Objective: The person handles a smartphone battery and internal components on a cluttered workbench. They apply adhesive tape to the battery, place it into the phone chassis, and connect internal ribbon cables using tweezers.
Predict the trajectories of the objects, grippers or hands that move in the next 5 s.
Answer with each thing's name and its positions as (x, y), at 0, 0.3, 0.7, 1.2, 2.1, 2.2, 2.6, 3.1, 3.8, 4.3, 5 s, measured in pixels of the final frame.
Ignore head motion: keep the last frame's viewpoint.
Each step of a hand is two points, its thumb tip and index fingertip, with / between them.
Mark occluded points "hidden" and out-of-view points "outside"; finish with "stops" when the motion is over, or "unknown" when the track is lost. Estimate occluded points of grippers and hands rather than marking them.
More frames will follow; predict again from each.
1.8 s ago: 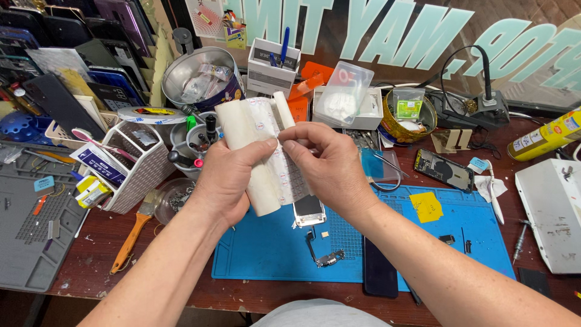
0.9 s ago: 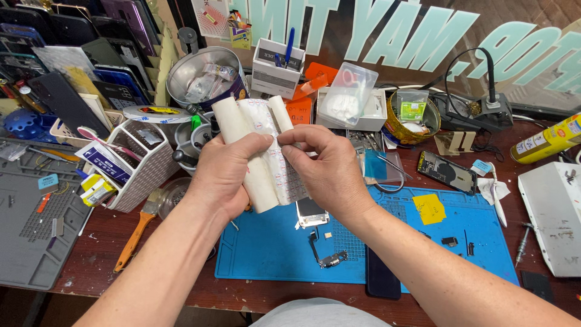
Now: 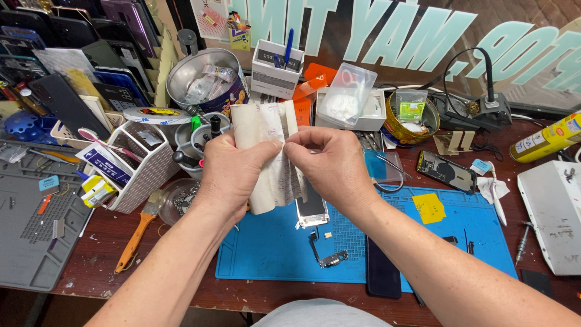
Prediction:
roll of white label stickers: (266, 156) (261, 156) (93, 147) (89, 127) (108, 140) (108, 140) hidden hidden hidden hidden hidden
tiny white sticker: (283, 144) (281, 142) (273, 135) (273, 140) (301, 155) (304, 157) (345, 162) outside outside outside outside
black and white marker pen: hidden hidden hidden hidden hidden hidden (205, 91) (470, 202) outside outside outside
small black marker cap: hidden hidden hidden hidden hidden hidden hidden (463, 237) outside outside outside
left hand: (276, 143)/(276, 133) (271, 143)/(270, 133) (94, 137)/(94, 134) (101, 119)/(75, 120) (191, 155)/(197, 141) (197, 153)/(196, 143) (184, 64)/(184, 66) (493, 150)/(492, 157) outside outside outside
right hand: (289, 148)/(285, 146) (286, 144)/(284, 146) (277, 135)/(275, 139) (277, 142)/(276, 143) (304, 155)/(301, 156) (308, 157)/(305, 158) (351, 166)/(347, 166) outside outside outside outside

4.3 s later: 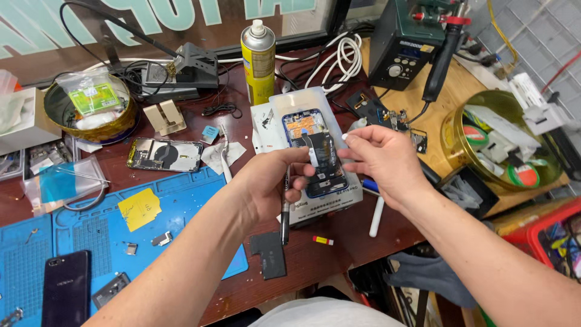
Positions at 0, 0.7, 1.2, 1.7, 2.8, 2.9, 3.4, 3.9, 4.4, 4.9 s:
tiny white sticker: (345, 137) (343, 135) (327, 137) (322, 140) hidden hidden hidden hidden hidden hidden
black and white marker pen: (286, 204) (309, 203) (310, 207) (309, 207) (307, 209) (307, 209) (305, 133) (354, 100) (386, 59) (424, 35)
small black marker cap: (284, 232) (309, 234) (305, 236) (304, 237) (304, 239) (303, 241) (314, 199) (326, 151) (340, 95) (291, 124)
black ribbon cable with white label: (313, 157) (322, 155) (329, 165) (328, 167) (324, 165) (324, 166) (324, 162) stops
narrow black ribbon cable: (332, 156) (340, 157) (346, 166) (346, 167) (340, 156) stops
left hand: (305, 150)/(310, 160) (349, 180)/(340, 163) (347, 183)/(342, 178) (348, 182)/(344, 174) (343, 182)/(338, 170) (343, 183)/(338, 172) (292, 71)/(312, 82) (326, 86)/(325, 84) (347, 89)/(347, 106) (285, 115)/(294, 120)
right hand: (353, 137)/(349, 138) (349, 131)/(342, 132) (333, 137)/(331, 133) (330, 142)/(327, 136) (344, 146)/(328, 142) (345, 150)/(330, 145) (317, 148)/(313, 139) (360, 103)/(343, 100) (367, 65)/(352, 80) (405, 34)/(397, 54)

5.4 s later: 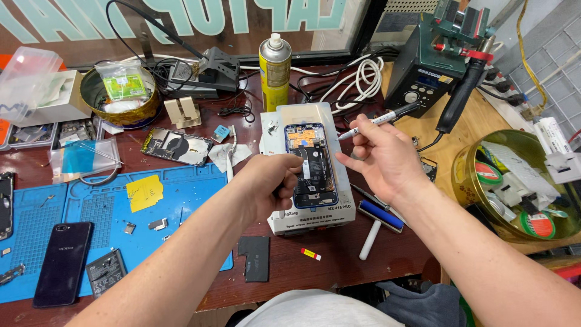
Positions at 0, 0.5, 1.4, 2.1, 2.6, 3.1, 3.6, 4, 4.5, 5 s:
black and white marker pen: (379, 121) (371, 126) (358, 136) stops
left hand: (300, 163)/(294, 173) (317, 181)/(312, 167) (332, 183)/(326, 183) stops
right hand: (363, 118)/(356, 126) (359, 120)/(350, 129) (329, 140)/(328, 144) stops

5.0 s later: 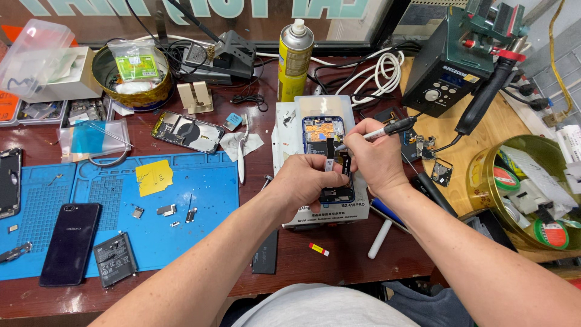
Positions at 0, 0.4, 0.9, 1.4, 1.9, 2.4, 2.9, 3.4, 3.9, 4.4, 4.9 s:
black and white marker pen: (377, 134) (377, 134) (420, 104) (387, 108) (395, 129) (363, 156) (196, 102) outside outside outside outside
small black marker cap: hidden hidden hidden (308, 152) (302, 140) (292, 149) (181, 138) (45, 173) outside outside outside
small copper-colored adhesive piece: hidden hidden hidden hidden hidden hidden hidden hidden (28, 176) (28, 176) (35, 156)
left hand: (346, 180)/(342, 180) (347, 180)/(342, 181) (309, 119)/(304, 116) (292, 76)/(318, 90) (300, 125)/(310, 110) (286, 131)/(295, 121) (180, 139)/(190, 145) outside/(2, 154) outside (40, 161)/(45, 157) (59, 157)/(62, 150)
right hand: (347, 137)/(347, 142) (348, 138)/(348, 142) (378, 104)/(387, 96) (339, 118)/(342, 125) (340, 129)/(343, 132) (319, 154)/(322, 147) (185, 110)/(200, 132) outside (51, 166)/(65, 172) (80, 175)/(88, 179) (107, 172)/(115, 178)

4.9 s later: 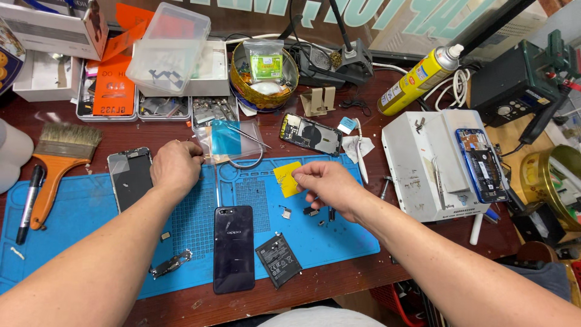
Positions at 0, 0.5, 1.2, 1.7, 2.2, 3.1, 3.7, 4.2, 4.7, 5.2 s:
small copper-colored adhesive piece: (203, 158) (181, 143) outside outside outside outside (498, 172) (463, 179) (368, 163) (274, 148)
left hand: (202, 158)/(200, 151) (172, 152)/(169, 154) (544, 123)/(547, 132) (566, 145)/(541, 122) (562, 136)/(551, 133) outside/(572, 127) (455, 173)/(450, 171) (425, 178)/(418, 176) (335, 160)/(335, 163) (263, 154)/(258, 149)
right hand: (297, 176)/(294, 182) (312, 169)/(306, 170) (562, 115)/(535, 104) outside outside/(569, 140) outside (539, 108)/(528, 108) (461, 148)/(447, 146) (333, 139)/(325, 131) (265, 139)/(261, 126)

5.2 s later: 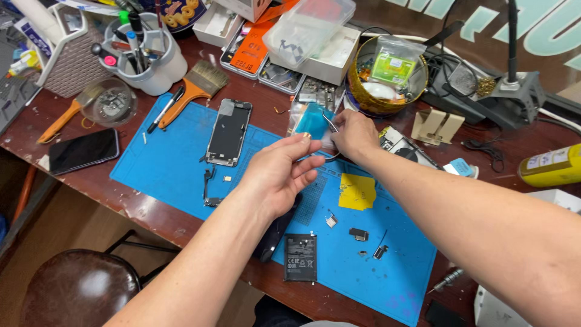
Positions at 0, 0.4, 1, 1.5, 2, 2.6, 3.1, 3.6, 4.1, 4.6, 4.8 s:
small copper-colored adhesive piece: (306, 135) (391, 139) outside outside outside outside outside outside outside outside outside
curved metal tweezers: (330, 124) (421, 123) outside outside outside outside outside outside outside outside outside
left hand: (304, 140)/(307, 137) (391, 140)/(391, 141) outside outside outside outside outside outside outside outside outside
right hand: (332, 137)/(336, 123) (427, 138)/(408, 126) outside outside outside outside outside outside outside outside outside

